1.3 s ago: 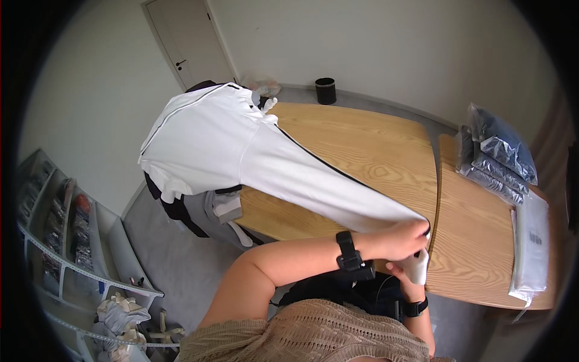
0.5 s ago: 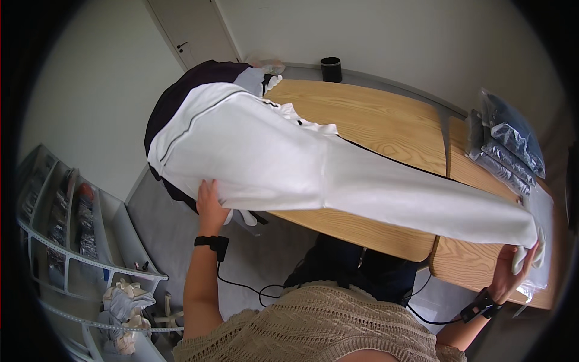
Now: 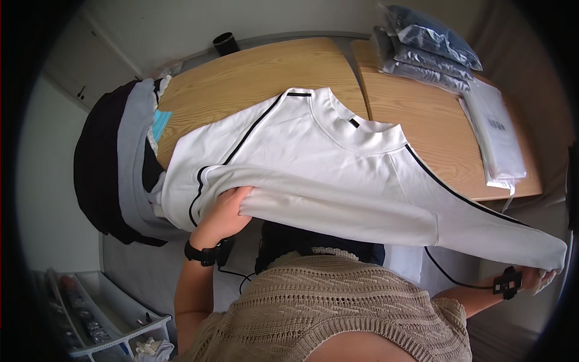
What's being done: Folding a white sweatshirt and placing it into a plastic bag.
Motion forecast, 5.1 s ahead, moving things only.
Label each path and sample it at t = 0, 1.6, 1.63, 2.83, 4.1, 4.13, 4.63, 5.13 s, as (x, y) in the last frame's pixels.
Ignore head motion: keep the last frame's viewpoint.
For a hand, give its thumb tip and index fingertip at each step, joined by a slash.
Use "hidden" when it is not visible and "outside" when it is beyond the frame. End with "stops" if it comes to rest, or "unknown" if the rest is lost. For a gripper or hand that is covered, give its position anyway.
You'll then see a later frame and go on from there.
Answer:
white sweatshirt with black stripes: (312, 181) (352, 150) (352, 136) (287, 147) (302, 147) (303, 145) (302, 144) (300, 150)
left hand: (247, 213)/(253, 189) (66, 202)/(66, 171) (63, 199)/(63, 168) (174, 113)/(165, 105) (216, 124)/(216, 118) (217, 122)/(217, 114) (185, 116)/(178, 97) (188, 229)/(192, 231)

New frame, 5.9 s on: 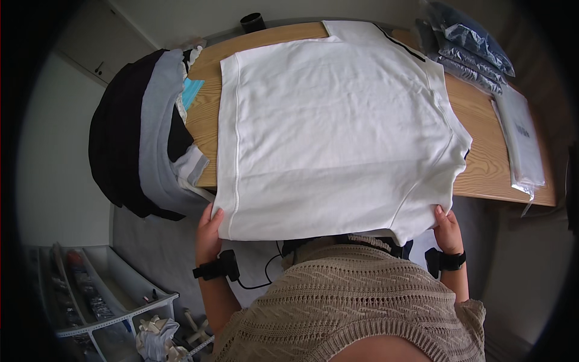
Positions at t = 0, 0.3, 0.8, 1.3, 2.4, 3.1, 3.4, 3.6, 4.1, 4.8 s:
white sweatshirt with black stripes: (335, 136) (333, 134) (334, 113) (344, 102) (357, 124) (368, 118) (369, 119) (392, 119) (345, 132) (356, 131)
left hand: (215, 207)/(222, 200) (196, 201)/(204, 193) (217, 164)/(220, 150) (224, 162)/(224, 147) (230, 115)/(246, 96) (343, 31)/(343, 28) (353, 15)/outside (344, 23)/(346, 7) (223, 118)/(227, 107) (215, 145)/(209, 144)
right hand: (439, 208)/(428, 207) (467, 176)/(454, 173) (418, 192)/(415, 193) (454, 117)/(438, 96) (456, 179)/(461, 173) (461, 178)/(460, 186) (464, 174)/(461, 180) (471, 172)/(462, 179) (465, 174)/(464, 174) (461, 173)/(463, 179)

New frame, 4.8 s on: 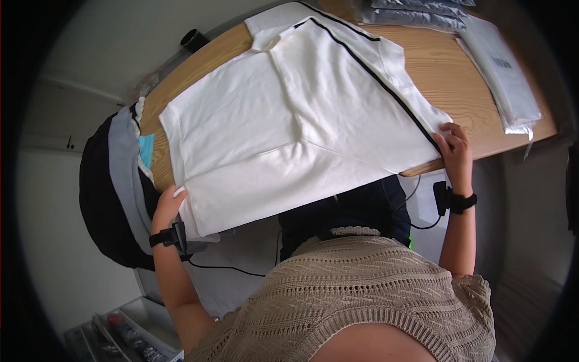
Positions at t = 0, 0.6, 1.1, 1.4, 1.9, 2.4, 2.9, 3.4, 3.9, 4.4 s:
white sweatshirt with black stripes: (303, 131) (308, 122) (314, 112) (318, 121) (295, 135) (280, 139) (277, 141) (288, 128) (266, 115) (282, 122)
left hand: (183, 192)/(179, 192) (236, 69)/(236, 54) (280, 37)/(274, 28) (204, 20)/(201, 15) (185, 224)/(183, 221) (186, 227)/(184, 224) (218, 208)/(209, 182) (209, 210)/(197, 184) (141, 137)/(137, 121) (181, 119)/(175, 103)
right hand: (439, 136)/(444, 142) (431, 151)/(443, 150) (427, 150)/(439, 143) (428, 150)/(439, 145) (438, 146)/(443, 139) (445, 146)/(448, 139) (352, 163)/(345, 134) (398, 156)/(408, 126) outside/(307, 7) (301, 18)/(309, 16)

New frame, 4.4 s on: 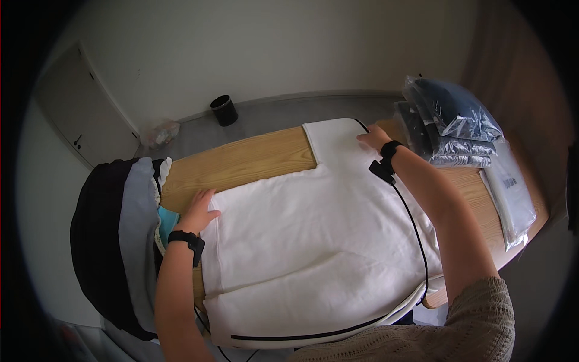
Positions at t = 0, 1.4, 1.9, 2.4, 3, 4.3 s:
white sweatshirt with black stripes: (321, 244) (340, 275) (345, 276) (345, 273) (343, 268) (371, 266)
left hand: (216, 209)/(213, 188) (205, 272)/(215, 257) (224, 276)/(234, 266) (308, 273)/(321, 253) (378, 184)/(384, 171) (297, 78)/(295, 82)
right hand: (356, 138)/(361, 135) (399, 169)/(407, 175) (388, 160)/(384, 161) (396, 217)/(394, 209) (388, 210)/(387, 211) (435, 192)/(434, 177)

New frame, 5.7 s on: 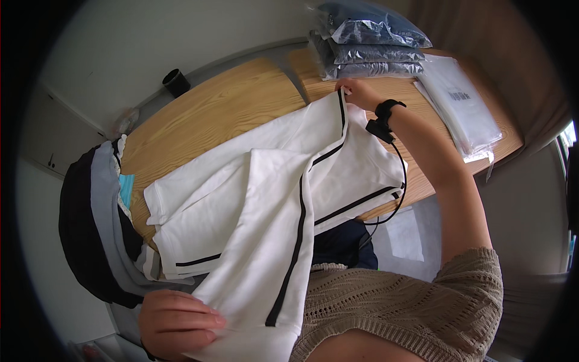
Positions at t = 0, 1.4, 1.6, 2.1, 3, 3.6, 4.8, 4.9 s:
white sweatshirt with black stripes: (276, 186) (267, 188) (260, 188) (264, 188) (261, 189) (255, 195) stops
left hand: (214, 340)/(203, 334) (150, 216)/(157, 214) (150, 207)/(155, 206) (154, 205)/(158, 202) (239, 212)/(238, 201) (240, 182)/(231, 158) (255, 167)/(259, 157) (258, 181)/(262, 164)
right hand: (341, 98)/(333, 89) (348, 99)/(345, 94) (338, 96)/(344, 95) (341, 93)/(349, 95) (275, 197)/(246, 180) (240, 145)/(242, 143) (238, 145)/(248, 142) (239, 150)/(246, 142)

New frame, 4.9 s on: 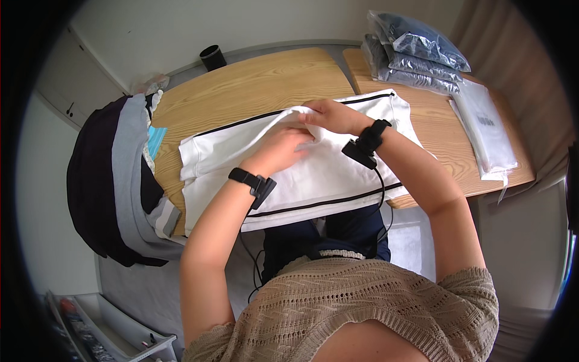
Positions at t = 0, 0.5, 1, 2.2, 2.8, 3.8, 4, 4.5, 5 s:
white sweatshirt with black stripes: (303, 165) (300, 163) (296, 165) (302, 167) (303, 168) (298, 170) (299, 170) (305, 166) (343, 149)
left hand: (305, 154)/(312, 139) (285, 186)/(288, 175) (194, 159)/(188, 149) (194, 175)/(200, 184) (193, 176)/(206, 183) (195, 177)/(209, 182) (199, 178)/(206, 182) (186, 158)/(196, 155) (325, 130)/(319, 138)
right hand: (299, 119)/(302, 116) (309, 163)/(300, 142) (365, 115)/(361, 98) (313, 203)/(305, 176) (226, 216)/(216, 187) (211, 199)/(210, 179) (216, 207)/(214, 180) (264, 202)/(270, 169) (353, 134)/(333, 147)

